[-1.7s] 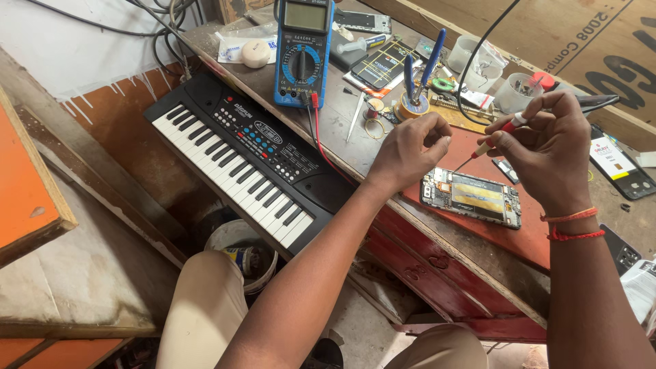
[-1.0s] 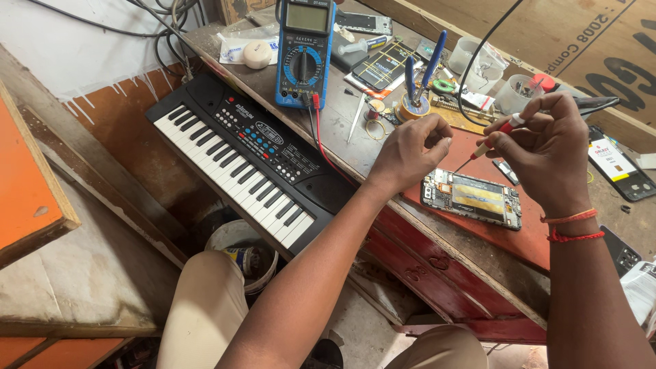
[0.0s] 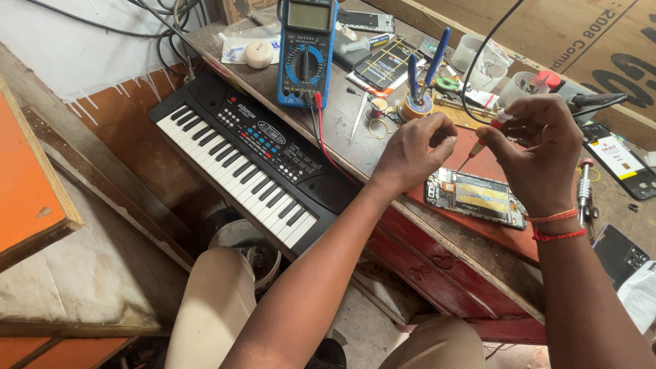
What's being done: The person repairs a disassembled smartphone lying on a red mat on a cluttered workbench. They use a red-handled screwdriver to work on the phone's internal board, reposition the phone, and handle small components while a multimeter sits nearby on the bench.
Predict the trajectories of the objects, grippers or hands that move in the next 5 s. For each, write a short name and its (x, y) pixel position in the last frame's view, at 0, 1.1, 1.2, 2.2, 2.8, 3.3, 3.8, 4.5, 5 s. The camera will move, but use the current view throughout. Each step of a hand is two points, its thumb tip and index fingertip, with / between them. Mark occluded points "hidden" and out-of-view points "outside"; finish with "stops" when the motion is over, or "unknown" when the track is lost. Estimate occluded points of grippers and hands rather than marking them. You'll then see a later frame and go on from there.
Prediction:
red-handled screwdriver: (482, 142) (484, 143) (481, 141) (482, 142) (480, 143) (472, 141) (478, 139) (453, 143) (477, 133)
left hand: (455, 139)/(449, 136) (457, 140)/(450, 138) (457, 139)/(450, 137) (455, 141)/(449, 138) (452, 142)/(444, 140) (453, 141)/(446, 140) (447, 149)/(449, 151) (452, 175)/(449, 163) (448, 162)/(450, 160)
right hand: (483, 129)/(511, 115) (482, 130)/(519, 113) (483, 139)/(515, 116) (481, 133)/(519, 124) (475, 131)/(511, 125) (475, 140)/(492, 122) (486, 126)/(500, 111) (457, 151)/(464, 140) (474, 136)/(494, 94)

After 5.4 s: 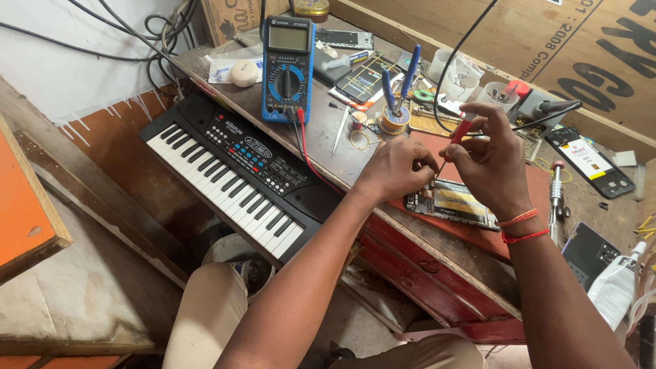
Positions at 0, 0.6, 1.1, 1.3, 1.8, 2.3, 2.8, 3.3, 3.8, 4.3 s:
red-handled screwdriver: (453, 144) (451, 147) (453, 147) (451, 146) (471, 134) (477, 131) (475, 131) (472, 133) (485, 136) (462, 153)
left hand: (429, 169)/(434, 168) (431, 170)/(435, 168) (430, 168)/(433, 170) (431, 169)/(435, 169) (432, 176)/(432, 173) (433, 173)/(427, 172) (435, 175)/(426, 172) (439, 173)/(431, 171) (433, 140)/(418, 148) (433, 140)/(428, 146)
right hand: (452, 148)/(464, 110) (451, 147)/(463, 109) (453, 139)/(462, 107) (453, 141)/(468, 110) (474, 124)/(500, 103) (481, 122)/(506, 103) (480, 123)/(503, 104) (476, 122)/(499, 103) (464, 136)/(464, 116) (435, 150)/(440, 141)

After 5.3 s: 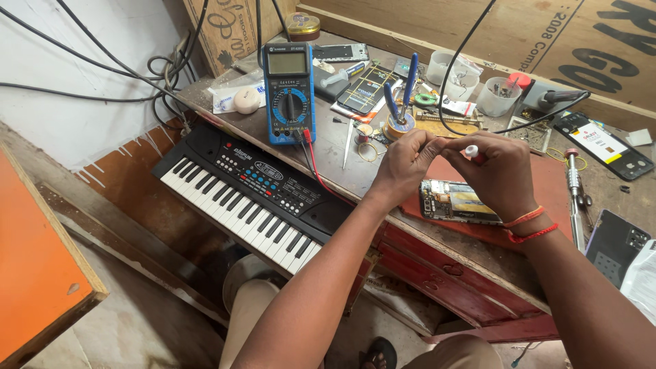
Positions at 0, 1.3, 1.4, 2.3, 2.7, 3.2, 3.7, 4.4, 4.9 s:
red-handled screwdriver: (476, 156) (465, 153) (463, 153) (455, 154) (454, 154) (457, 152) (493, 154) (533, 177) (538, 175)
left hand: (445, 139)/(436, 149) (437, 149)/(434, 148) (436, 147)/(432, 147) (432, 146)/(428, 152) (432, 146)/(429, 151) (434, 148)/(430, 150) (439, 156)/(432, 156) (447, 159)/(431, 162) (446, 156)/(430, 161)
right hand: (445, 151)/(448, 143) (446, 152)/(449, 147) (443, 153)/(447, 148) (440, 155)/(442, 150) (440, 154)/(445, 150) (442, 155)/(444, 150) (473, 164)/(476, 158) (518, 190)/(517, 185) (519, 184)/(518, 177)

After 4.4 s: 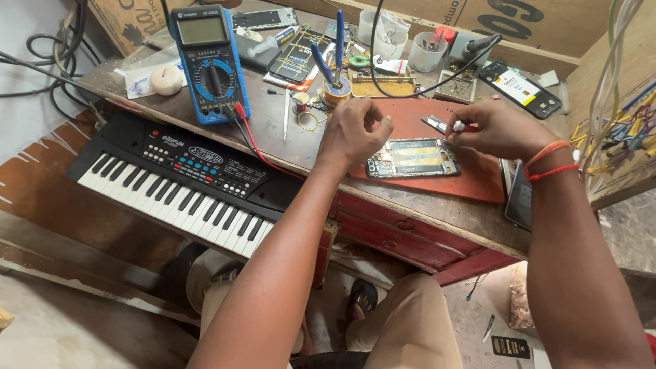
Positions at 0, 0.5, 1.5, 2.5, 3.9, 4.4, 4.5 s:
red-handled screwdriver: (466, 128) (471, 125) (460, 135) (466, 139) (482, 114) (475, 107) (474, 108)
left hand: (388, 120)/(374, 125) (386, 117)/(373, 124) (386, 135)/(370, 133) stops
right hand: (455, 142)/(454, 138) (455, 136)/(454, 130) (451, 143)/(446, 134) (456, 146)/(448, 138) (482, 103)/(502, 80) (479, 95)/(508, 73) (478, 95)/(506, 73)

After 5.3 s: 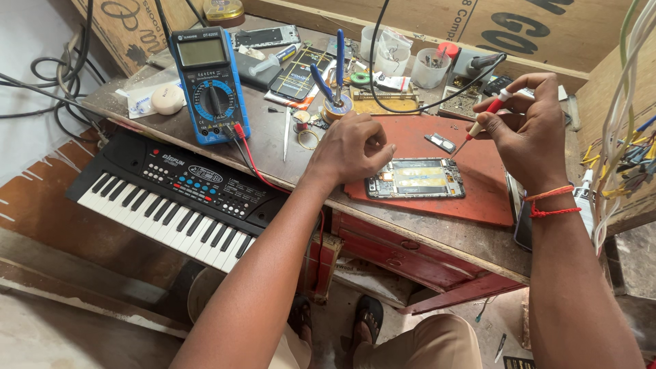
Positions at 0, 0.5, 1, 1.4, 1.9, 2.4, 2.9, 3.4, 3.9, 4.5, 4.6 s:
red-handled screwdriver: (479, 125) (479, 125) (478, 125) (478, 126) (478, 125) (503, 110) (470, 147) (463, 152) (476, 144) (487, 145) (483, 149)
left hand: (389, 148)/(373, 149) (390, 147)/(375, 149) (390, 148)/(375, 150) (391, 148)/(375, 149) (390, 147)/(375, 150) (390, 148)/(376, 149) (389, 167)/(384, 166) (392, 163)/(384, 154) (398, 200)/(387, 164) (393, 193)/(387, 162) (392, 193)/(386, 161)
right hand: (482, 112)/(512, 91) (482, 110)/(513, 94) (484, 110)/(513, 91) (482, 112)/(512, 91) (483, 112)/(512, 90) (501, 103)/(523, 87) (454, 154)/(455, 146) (453, 160)/(448, 152) (468, 151)/(465, 144) (474, 153)/(476, 145) (470, 155)/(469, 148)

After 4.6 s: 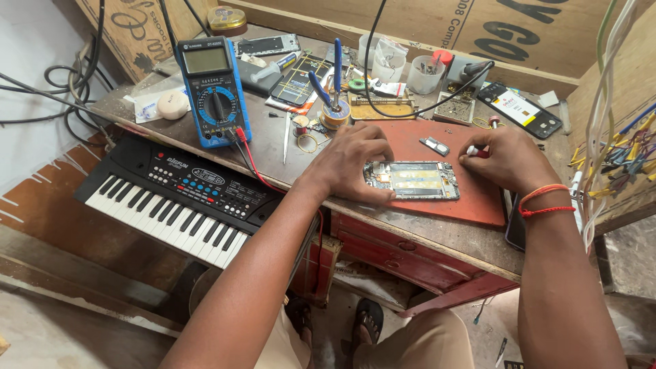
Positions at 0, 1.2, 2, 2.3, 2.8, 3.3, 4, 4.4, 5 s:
right hand: (466, 159)/(465, 152) (451, 159)/(459, 158) (451, 160)/(454, 156) (454, 161)/(454, 155) (463, 164)/(457, 159) (459, 161)/(456, 155) (456, 160)/(455, 156) stops

